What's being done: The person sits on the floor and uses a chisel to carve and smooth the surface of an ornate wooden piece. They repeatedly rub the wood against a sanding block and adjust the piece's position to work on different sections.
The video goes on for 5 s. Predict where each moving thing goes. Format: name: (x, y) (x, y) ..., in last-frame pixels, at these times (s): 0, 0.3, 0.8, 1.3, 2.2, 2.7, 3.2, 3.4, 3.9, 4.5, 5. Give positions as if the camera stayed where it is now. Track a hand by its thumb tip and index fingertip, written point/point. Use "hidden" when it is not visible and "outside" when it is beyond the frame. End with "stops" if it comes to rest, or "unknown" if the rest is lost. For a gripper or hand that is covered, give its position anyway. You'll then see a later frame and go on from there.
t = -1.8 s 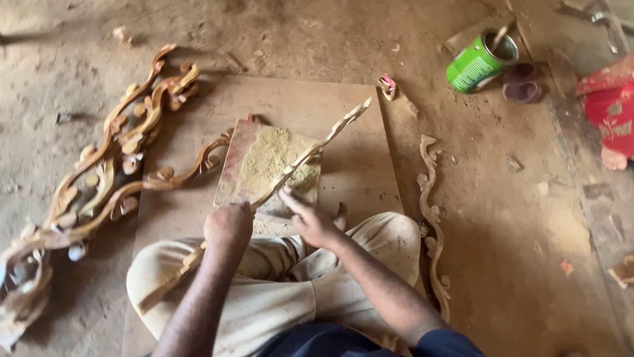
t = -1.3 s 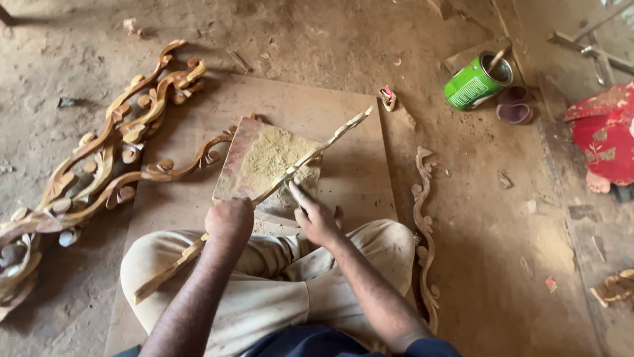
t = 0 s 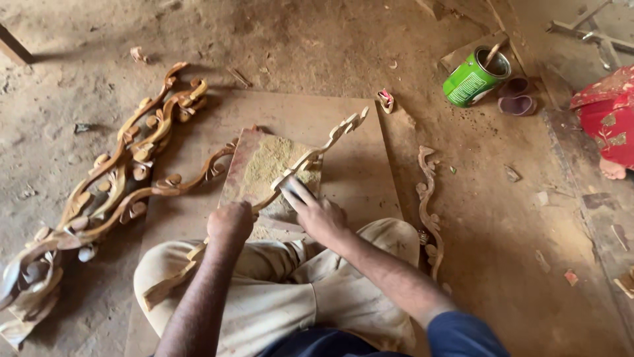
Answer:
long pale carved wooden scroll: (258, 207) (283, 194) (314, 185) (324, 212) (250, 201) (235, 216) (249, 210) (251, 214) (238, 215) (241, 218) (239, 222)
small grey sanding block: (291, 191) (300, 195) (296, 214) (293, 233) (323, 221) (314, 208) (312, 214) (307, 200) (313, 209) (311, 207) (315, 215)
left hand: (254, 214)/(245, 212) (271, 203)/(272, 208) (324, 197)/(320, 165) (327, 230)/(328, 194) (259, 194)/(249, 184) (292, 223)/(287, 193) (288, 206)/(276, 204) (289, 209)/(282, 206) (292, 203)/(282, 202) (296, 205)/(287, 203) (295, 205)/(290, 205)
right hand: (300, 209)/(283, 190) (308, 208)/(310, 207) (327, 226)/(328, 219) (290, 252)/(294, 237) (322, 236)/(319, 214) (321, 213)/(316, 198) (322, 212)/(313, 197) (317, 204)/(308, 191) (323, 203)/(313, 198) (307, 215)/(307, 195) (306, 214)/(312, 192)

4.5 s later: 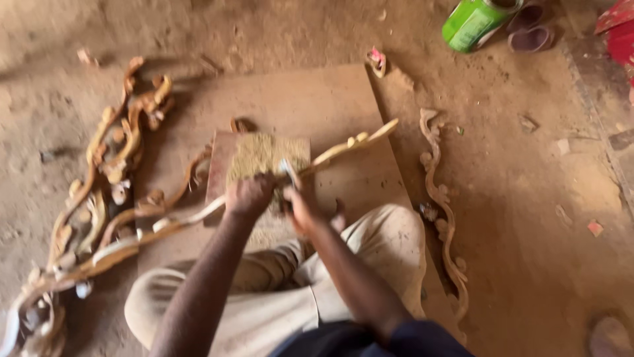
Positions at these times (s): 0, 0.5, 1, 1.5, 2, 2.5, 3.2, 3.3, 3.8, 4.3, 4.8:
small grey sanding block: (290, 178) (295, 186) (288, 168) (289, 211) (299, 186) (300, 186) (313, 166) (325, 157) (324, 158) (324, 165) (338, 154)
right hand: (285, 188)/(285, 167) (283, 188)/(288, 163) (300, 182)/(297, 175) (292, 194)/(294, 167) (299, 184)/(291, 168) (305, 193)/(297, 168) (309, 181)/(310, 175) (320, 177)/(316, 163) (324, 167)/(324, 147) (333, 180)/(324, 156) (335, 175)/(326, 151)

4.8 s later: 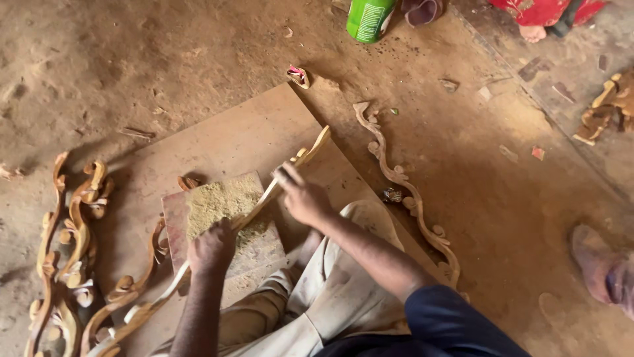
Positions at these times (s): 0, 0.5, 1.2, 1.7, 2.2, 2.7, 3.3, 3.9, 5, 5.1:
long pale carved wooden scroll: (180, 276) (154, 293) (124, 285) (70, 296) (193, 101) (212, 69) (166, 92) (125, 101) (180, 82) (192, 62)
small grey sanding block: (286, 178) (257, 197) (258, 206) (253, 189) (261, 202) (256, 185) (290, 204) (272, 223) (249, 204) (242, 201)
left hand: (231, 225)/(225, 234) (220, 250)/(197, 236) (243, 211)/(234, 210) (199, 235)/(189, 232) (236, 199)/(233, 194) (240, 187)/(239, 183) (227, 192)/(227, 190) (207, 193)/(207, 191) (215, 193)/(213, 189) (220, 186)/(218, 184)
right hand: (292, 197)/(274, 179) (255, 215)/(246, 192) (265, 216)/(256, 192) (255, 215)/(240, 192) (256, 216)/(248, 184) (262, 208)/(258, 192) (292, 206)/(279, 190) (280, 211)/(259, 217) (244, 199)/(234, 188) (240, 200)/(231, 188)

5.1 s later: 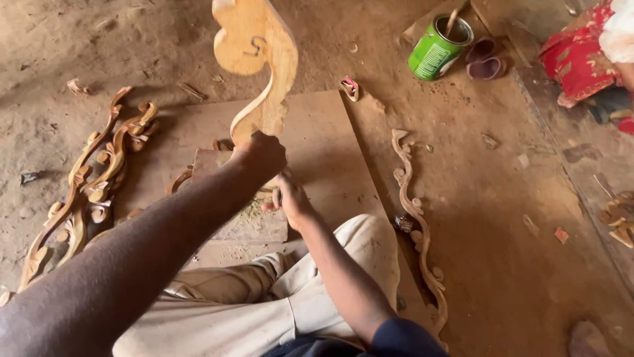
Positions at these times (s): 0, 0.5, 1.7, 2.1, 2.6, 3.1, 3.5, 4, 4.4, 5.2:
long pale carved wooden scroll: (281, 55) (270, 60) (115, 263) (145, 261) (128, 270) (130, 275) (120, 274) (126, 285) (120, 266) (127, 266)
small grey sanding block: (280, 188) (277, 195) (284, 204) (284, 202) (291, 202) (298, 211) (285, 197) (297, 207) (289, 183) (301, 188)
left hand: (266, 168)/(265, 167) (264, 176)/(262, 172) (217, 225)/(202, 220) (262, 212)/(246, 208) (276, 206)/(257, 208) (278, 204)/(259, 204) (277, 204)/(258, 209) (273, 201)/(264, 203) stops
right hand: (279, 187)/(274, 174) (269, 205)/(271, 178) (283, 211)/(275, 197) (287, 206)/(276, 204) (302, 196)/(284, 197) (302, 196)/(287, 197) (297, 196)/(285, 189) (291, 196)/(282, 184) (298, 195)/(290, 189) (293, 199)/(287, 182)

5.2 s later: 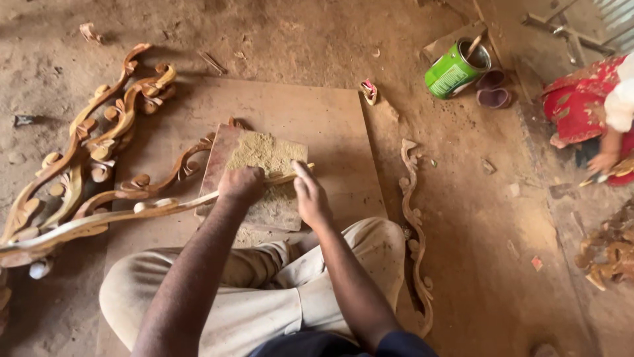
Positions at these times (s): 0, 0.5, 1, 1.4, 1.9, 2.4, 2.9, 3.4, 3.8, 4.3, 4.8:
long pale carved wooden scroll: (94, 220) (95, 231) (103, 228) (99, 225) (106, 231) (111, 228) (112, 242) (114, 249) (109, 253) (105, 245) (100, 240)
small grey sanding block: (300, 173) (299, 175) (301, 181) (300, 175) (291, 189) (302, 182) (305, 175) (303, 167) (302, 173) (318, 163) (299, 175)
right hand: (291, 182)/(286, 165) (302, 192)/(295, 171) (300, 200)/(293, 179) (299, 201)/(295, 188) (288, 196)/(285, 173) (295, 193)/(287, 178) (311, 192)/(294, 173) (302, 182)/(295, 170) (311, 176)/(305, 157) (313, 186)/(306, 163) (311, 188)/(298, 166)

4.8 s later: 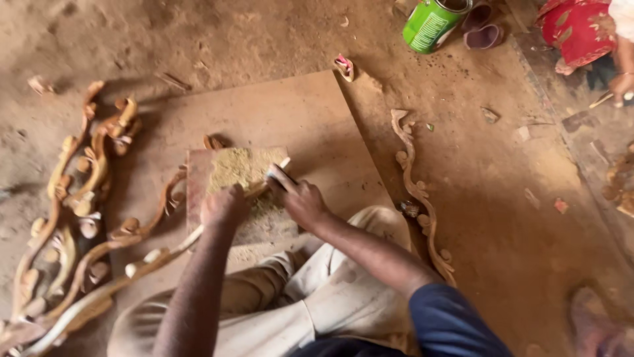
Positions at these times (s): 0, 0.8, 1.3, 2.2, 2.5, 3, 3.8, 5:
long pale carved wooden scroll: (94, 297) (100, 305) (103, 307) (104, 300) (108, 312) (136, 319) outside hidden
small grey sanding block: (279, 178) (271, 181) (278, 187) (275, 196) (278, 156) (291, 173) (293, 182) hidden
left hand: (246, 201)/(238, 203) (246, 200)/(239, 203) (243, 203)/(241, 204) (249, 198)/(239, 205) (248, 202)/(239, 209) (261, 216)/(245, 205) outside (308, 166)/(315, 183)
right hand: (295, 188)/(275, 170) (279, 194)/(269, 177) (283, 199)/(271, 179) (284, 199)/(269, 187) (292, 173)/(271, 155) (297, 192)/(288, 164) (299, 202)/(290, 172) (628, 243)/(630, 244)

